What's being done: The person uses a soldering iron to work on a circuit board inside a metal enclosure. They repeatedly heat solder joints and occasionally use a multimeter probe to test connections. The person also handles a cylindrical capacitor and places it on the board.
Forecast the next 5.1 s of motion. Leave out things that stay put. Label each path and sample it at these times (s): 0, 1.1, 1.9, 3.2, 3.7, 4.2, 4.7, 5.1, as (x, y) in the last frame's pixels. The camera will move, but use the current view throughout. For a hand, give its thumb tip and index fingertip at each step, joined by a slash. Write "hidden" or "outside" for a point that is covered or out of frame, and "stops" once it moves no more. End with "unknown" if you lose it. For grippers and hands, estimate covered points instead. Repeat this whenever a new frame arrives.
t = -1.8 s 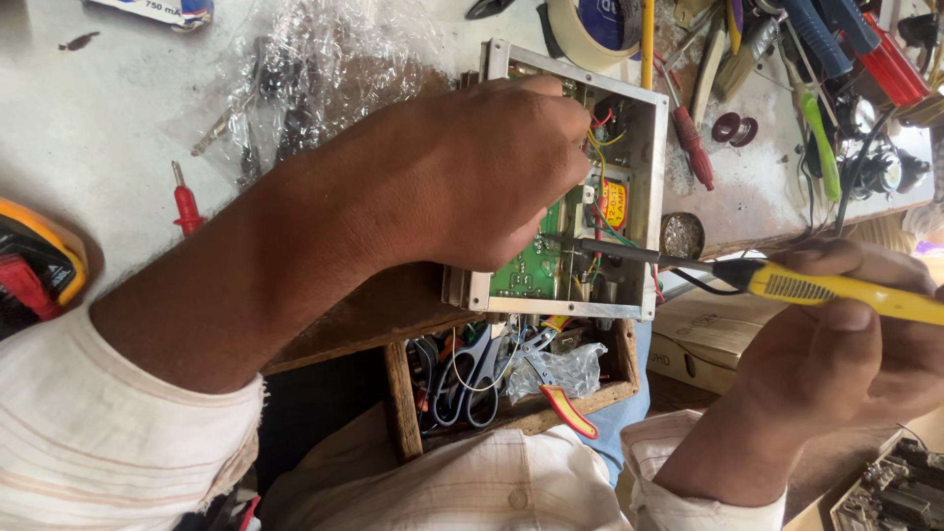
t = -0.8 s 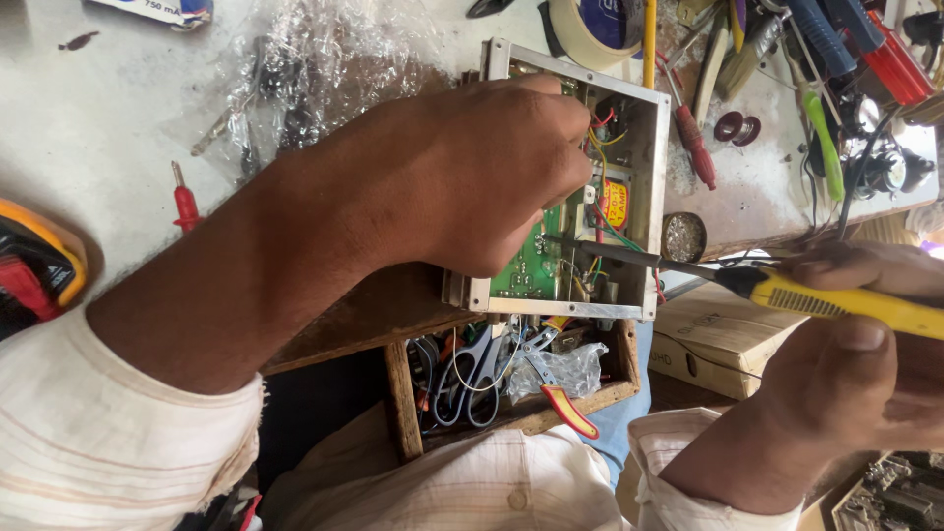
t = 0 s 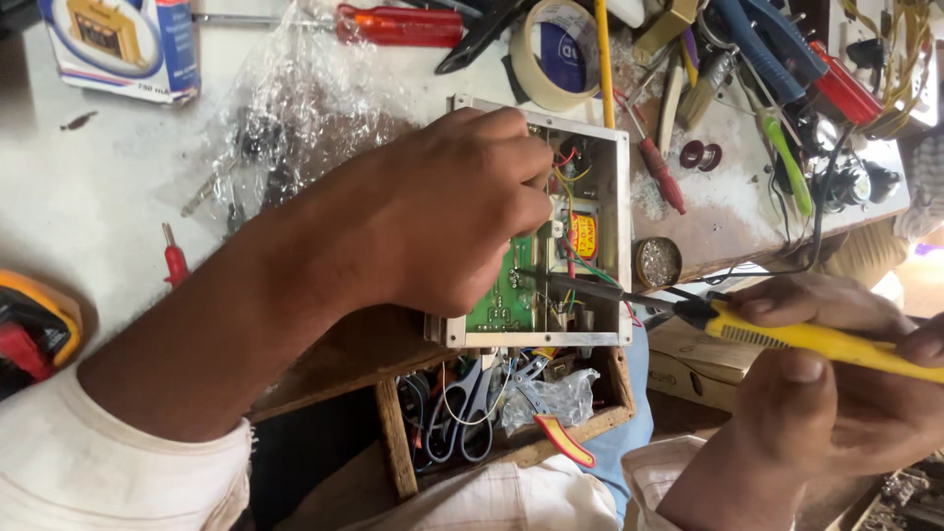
yellow soldering iron: (749, 327) (836, 266) (760, 101) outside outside (810, 212) (731, 232) (623, 255)
metal enclosure with circuit board: (537, 229) (537, 229) (441, 160) (459, 107) (438, 196) (451, 248) (484, 264) (450, 254)
small red screwdriver: (659, 171) (659, 171) (672, 132) (885, 219) (853, 273) (697, 301) (435, 340) (349, 334)
left hand: (440, 215)/(465, 214) (421, 19)/outside (405, 307)/(437, 275) outside (373, 143)/(275, 49) (358, 242)/(273, 146) (424, 358)/(432, 312) (339, 345)/(340, 305)
right hand: (802, 327)/(874, 305) (821, 283)/(834, 265) (638, 160)/(718, 136) (779, 219)/(918, 251) (770, 259)/(883, 300) (652, 292)/(781, 286) (591, 399)/(703, 338) (504, 364)/(610, 328)

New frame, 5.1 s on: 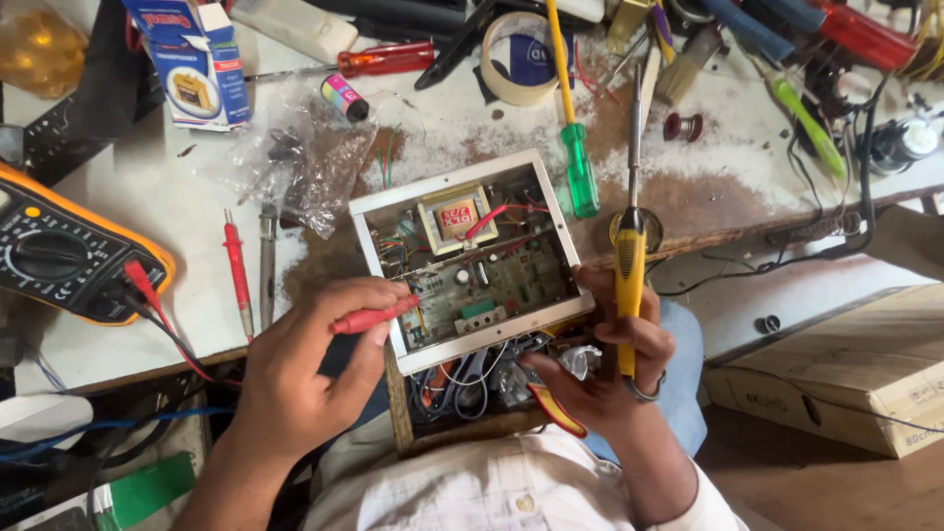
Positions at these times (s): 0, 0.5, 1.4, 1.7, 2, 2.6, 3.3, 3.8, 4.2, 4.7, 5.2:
yellow soldering iron: (630, 257) (627, 260) (636, 231) (658, 93) (725, 108) (732, 324) (600, 341) (519, 324) stops
metal enclosure with circuit board: (470, 260) (468, 261) (476, 249) (489, 234) (459, 170) (403, 126) (381, 138) (383, 145) stops
small red screwdriver: (373, 314) (369, 313) (401, 302) (366, 251) (307, 171) (250, 141) (226, 140) stops
left hand: (374, 327)/(372, 294) (376, 323)/(370, 295) (412, 345)/(391, 300) (431, 327)/(356, 202) (403, 268)/(287, 135) (366, 226)/(240, 115) (348, 234)/(214, 126) (350, 240)/(214, 133) (349, 242)/(225, 140) stops
right hand: (523, 358)/(615, 325) (524, 338)/(604, 329) (541, 297)/(596, 300) (564, 245)/(625, 186) (738, 158)/(771, 97) (728, 330)/(749, 334) (596, 354)/(612, 352) (516, 340)/(522, 338) stops

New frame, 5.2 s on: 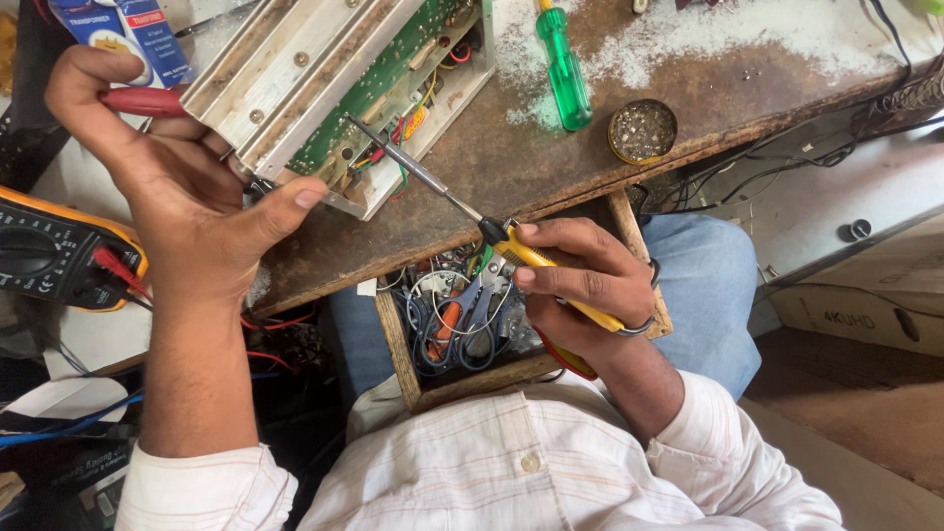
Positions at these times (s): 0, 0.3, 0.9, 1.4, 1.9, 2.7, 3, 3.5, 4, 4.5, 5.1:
yellow soldering iron: (516, 252) (516, 255) (507, 261) (600, 147) (641, 41) (733, 2) (722, 6) (707, 14) (534, 104) (459, 98) (567, 61)
metal enclosure with circuit board: (342, 83) (341, 82) (334, 76) (364, 74) (439, 51) (493, 47) (481, 46) (474, 43) (403, 46) (348, 53) (342, 63)
small red screwdriver: (146, 102) (146, 104) (148, 119) (257, 192) (451, 203) (442, 163) (467, 175) (484, 156) hidden hidden hidden
left hand: (315, 190)/(136, 97) (313, 192)/(140, 102) (306, 194)/(146, 124) (374, 210)/(238, 168) (471, 221)/(457, 176) (466, 169)/(443, 124) (488, 215)/(458, 161) (516, 245)/(481, 176) (375, 263)/(347, 186) (314, 255)/(319, 197) (365, 196)/(249, 111)
right hand: (521, 274)/(521, 271) (518, 279)/(517, 276) (514, 292)/(509, 283) (539, 246)/(588, 209) (489, 167)/(633, 111) (571, 153)/(727, 96) (557, 155)/(704, 108) (545, 160)/(692, 113) (463, 206)/(522, 193) (394, 211)/(438, 198) (500, 175)/(535, 138)

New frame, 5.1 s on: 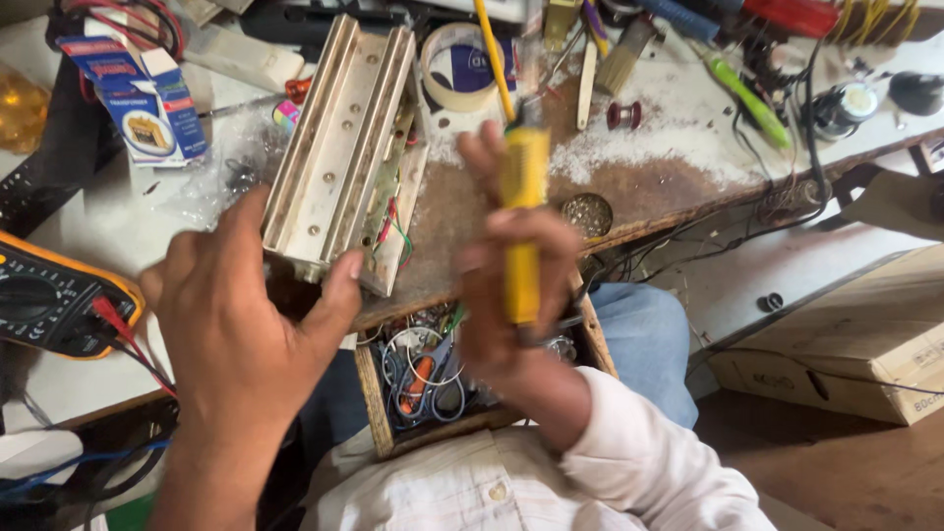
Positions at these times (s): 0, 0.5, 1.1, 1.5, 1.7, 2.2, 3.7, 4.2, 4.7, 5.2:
yellow soldering iron: (524, 168) (580, 332) (491, 347) (494, 346) (494, 347) (493, 347) (565, 206) (698, 265) (697, 269) (692, 251)
metal enclosure with circuit board: (345, 153) (354, 183) (353, 198) (352, 201) (353, 202) (352, 201) (468, 194) (554, 224) (550, 224) (547, 215)
small red screwdriver: hidden hidden (233, 302) (232, 302) (234, 303) (235, 302) (347, 318) (470, 274) (490, 257) hidden
left hand: (355, 259)/(262, 187) (341, 302)/(258, 189) (336, 301)/(254, 183) (337, 303)/(256, 184) (339, 302)/(258, 182) (337, 304)/(264, 184) (373, 318)/(366, 278) (462, 337)/(465, 300) (487, 330)/(476, 319) (485, 313)/(470, 297)
right hand: (473, 248)/(500, 221) (581, 348)/(599, 326) (486, 365)/(500, 352) (488, 366)/(501, 353) (488, 367)/(502, 354) (489, 366)/(500, 354) (461, 325)/(534, 249) (568, 321)/(673, 295) (561, 321)/(664, 311) (582, 300)/(640, 254)

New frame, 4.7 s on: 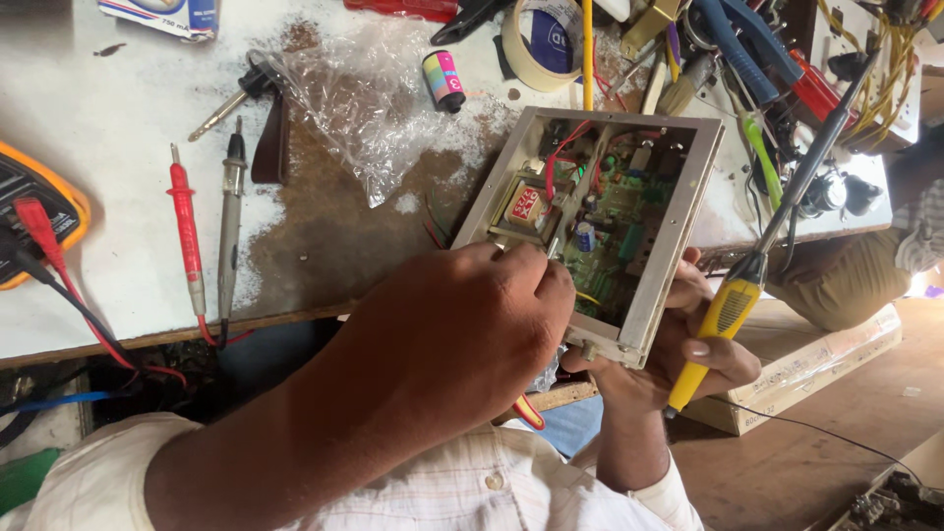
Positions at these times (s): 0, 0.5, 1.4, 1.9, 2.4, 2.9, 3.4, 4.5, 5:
yellow soldering iron: (732, 308) (730, 291) (610, 113) (610, 332) (523, 332) (521, 333) stops
metal enclosure with circuit board: (590, 229) (589, 219) (506, 133) (460, 138) (443, 150) (442, 155) (453, 162) stops
left hand: (531, 329)/(521, 315) (542, 313)/(528, 292) (492, 239)/(452, 59) (423, 251)/(386, 92) (400, 257)/(388, 78) (396, 260)/(405, 68) (402, 264)/(445, 73) (415, 260)/(463, 96) (408, 244)/(462, 86)
right hand: (579, 327)/(686, 338) (611, 312)/(668, 279) (459, 256)/(576, 189) (606, 363)/(623, 325) (517, 351)/(535, 321) (513, 349)/(536, 323) (511, 350)/(534, 326) stops

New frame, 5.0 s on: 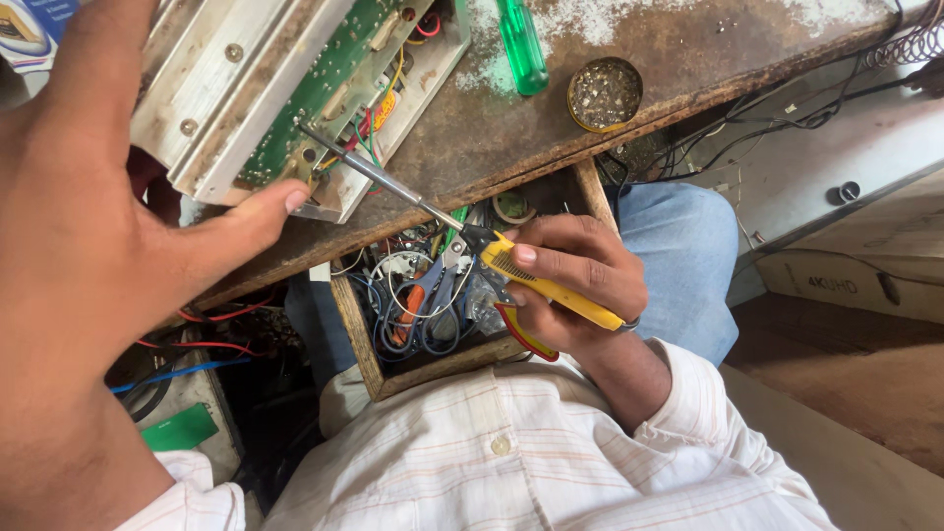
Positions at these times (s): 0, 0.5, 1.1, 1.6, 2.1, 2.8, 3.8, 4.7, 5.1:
yellow soldering iron: (507, 258) (505, 260) (505, 255) (513, 259) (759, 20) (785, 176) (751, 199) (753, 198) (738, 197)
metal enclosure with circuit board: (292, 86) (294, 83) (291, 83) (290, 88) (452, 79) (542, 179) (516, 190) (516, 191) (506, 189)
left hand: (301, 191)/outside (303, 185)/outside (306, 183)/outside (306, 183)/outside (405, 251)/(308, 122) (313, 325)/(323, 252) (386, 302)/(385, 255) (393, 311)/(392, 246) (387, 330)/(406, 252)
right hand: (506, 282)/(523, 250) (503, 281)/(519, 251) (500, 277)/(518, 247) (515, 276)/(533, 244) (523, 238)/(684, 107) (664, 193)/(719, 237) (631, 212)/(689, 242) (660, 220)/(698, 239) (571, 227)/(686, 230)

